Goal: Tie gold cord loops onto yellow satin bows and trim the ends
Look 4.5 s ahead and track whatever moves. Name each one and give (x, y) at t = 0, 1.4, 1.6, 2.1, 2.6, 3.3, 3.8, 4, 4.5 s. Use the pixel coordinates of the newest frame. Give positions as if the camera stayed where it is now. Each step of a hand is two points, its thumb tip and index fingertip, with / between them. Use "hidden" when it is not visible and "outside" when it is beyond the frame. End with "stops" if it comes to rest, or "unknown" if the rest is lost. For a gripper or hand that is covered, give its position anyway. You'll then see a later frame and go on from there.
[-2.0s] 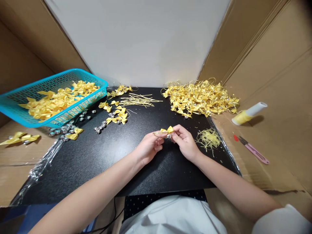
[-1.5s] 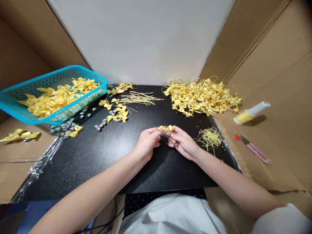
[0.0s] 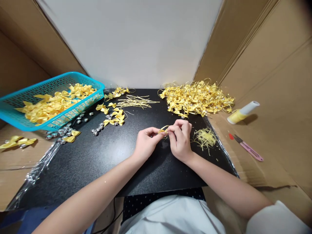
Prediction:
needle with yellow thread: (168, 132) (205, 112) (210, 112) (182, 141) (195, 137) (171, 140) (172, 139) (172, 138) (174, 137)
left hand: (166, 133)/(164, 135) (161, 129)/(158, 132) (161, 130)/(158, 133) (163, 135)/(160, 129) (165, 136)/(161, 135) (167, 141)/(162, 138) stops
right hand: (171, 131)/(167, 132) (301, 70)/outside (308, 71)/outside (186, 121)/(184, 120) (225, 112)/(224, 112) (173, 140)/(169, 141) (170, 142)/(167, 145) (168, 145)/(166, 147) (179, 133)/(177, 135)

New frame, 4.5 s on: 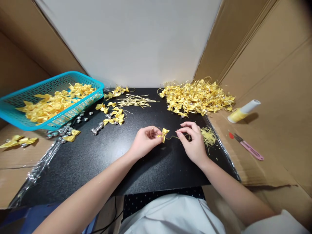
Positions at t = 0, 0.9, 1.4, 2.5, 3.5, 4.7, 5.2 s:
yellow satin bow with bell and gold loop: (164, 134) (166, 135) (163, 137) (167, 139) (167, 139) (168, 137) (169, 136)
left hand: (165, 139)/(161, 137) (168, 140)/(163, 138) (167, 142)/(163, 139) (168, 141)/(162, 141) (170, 141)/(163, 142) (170, 140)/(164, 141) (169, 142)/(165, 144)
right hand: (179, 132)/(177, 135) (172, 140)/(172, 145) (168, 145)/(169, 150) (171, 143)/(171, 148) (171, 144)/(173, 150) (172, 141)/(172, 147) (171, 141)/(171, 147)

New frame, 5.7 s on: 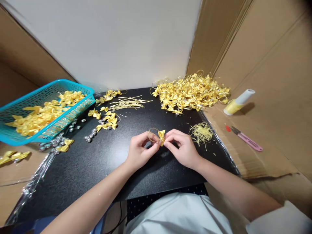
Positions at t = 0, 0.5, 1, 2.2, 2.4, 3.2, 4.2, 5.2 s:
needle with yellow thread: hidden hidden hidden hidden hidden (171, 139) (166, 139) (175, 134)
left hand: (161, 143)/(158, 144) (160, 141)/(158, 143) (160, 143)/(159, 147) (161, 143)/(160, 143) (160, 140)/(159, 139) (159, 136)/(155, 133) (160, 143)/(155, 144) (163, 140)/(153, 138)
right hand: (165, 142)/(166, 148) (165, 142)/(165, 148) (164, 143)/(165, 148) (162, 143)/(163, 147) (163, 143)/(162, 146) (164, 142)/(167, 142) (163, 138)/(162, 140) (194, 121)/(197, 122)

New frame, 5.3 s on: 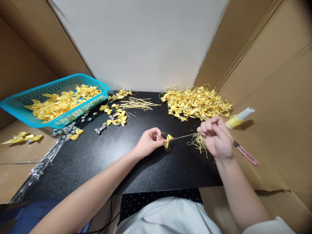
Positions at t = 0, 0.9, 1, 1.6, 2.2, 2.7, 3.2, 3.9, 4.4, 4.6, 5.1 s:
needle with yellow thread: (185, 136) (195, 122) (194, 121) (190, 120) (188, 99) (167, 121) (170, 125) (166, 125) (167, 128) (167, 128) (173, 123)
left hand: (169, 142)/(159, 138) (167, 147)/(162, 144) (167, 146)/(164, 144) (165, 142)/(165, 142) (189, 130)/(190, 118) (168, 118)/(169, 121) (168, 124)/(168, 129) (167, 128)/(169, 134) (169, 130)/(169, 135) (168, 128)/(168, 132) (170, 134)/(175, 128)
right hand: (212, 123)/(214, 125) (235, 74)/(238, 80) (233, 75)/(236, 80) (243, 60)/(236, 73) (205, 66)/(205, 72) (170, 123)/(168, 127) (173, 125)/(170, 126) (169, 126)/(166, 121) (168, 128)/(165, 129) (170, 126)/(169, 130) (177, 123)/(178, 126)

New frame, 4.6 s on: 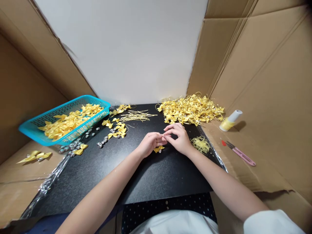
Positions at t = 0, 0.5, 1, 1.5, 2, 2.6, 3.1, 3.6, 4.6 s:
yellow satin bow with bell and gold loop: (159, 149) (159, 149) (159, 149) (169, 141) (167, 135) (162, 139) stops
needle with yellow thread: (162, 136) (166, 131) (165, 133) (176, 131) (173, 129) (169, 131) (171, 131) (171, 132) (172, 127)
left hand: (162, 136)/(163, 140) (165, 141)/(169, 135) (155, 141)/(161, 141) (165, 142)/(171, 143) (155, 140)/(162, 140) (158, 138)/(160, 139) (157, 137)/(161, 136) (156, 133)/(157, 133) (161, 136)/(161, 136)
right hand: (164, 134)/(164, 137) (170, 131)/(171, 133) (174, 127)/(176, 129) (184, 120)/(187, 123) (183, 121)/(187, 122) (178, 124)/(180, 125) (182, 121)/(184, 122) (182, 119)/(184, 121) (188, 115)/(191, 117)

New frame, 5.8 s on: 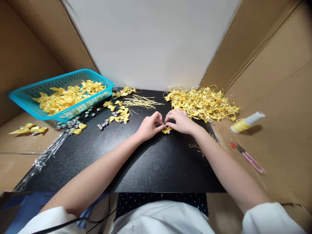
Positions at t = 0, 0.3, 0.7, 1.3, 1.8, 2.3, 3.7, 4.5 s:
yellow satin bow with bell and gold loop: (167, 130) (167, 130) (168, 130) (169, 131) (169, 133) (169, 134) (169, 139) (170, 139)
needle with yellow thread: (165, 124) (171, 126) (169, 122) (167, 122) (167, 122) (166, 127) (167, 130) (167, 131)
left hand: (165, 126)/(161, 123) (165, 127)/(160, 123) (165, 129)/(161, 124) (166, 129)/(163, 124) (168, 130)/(164, 125) (168, 130)/(161, 126) (167, 135)/(166, 128) (169, 135)/(167, 129)
right hand: (166, 124)/(165, 125) (167, 121)/(167, 123) (167, 118)/(167, 120) (168, 115)/(167, 117) (169, 114)/(168, 117) (169, 128)/(164, 124) (171, 130)/(168, 127) (170, 131)/(167, 128)

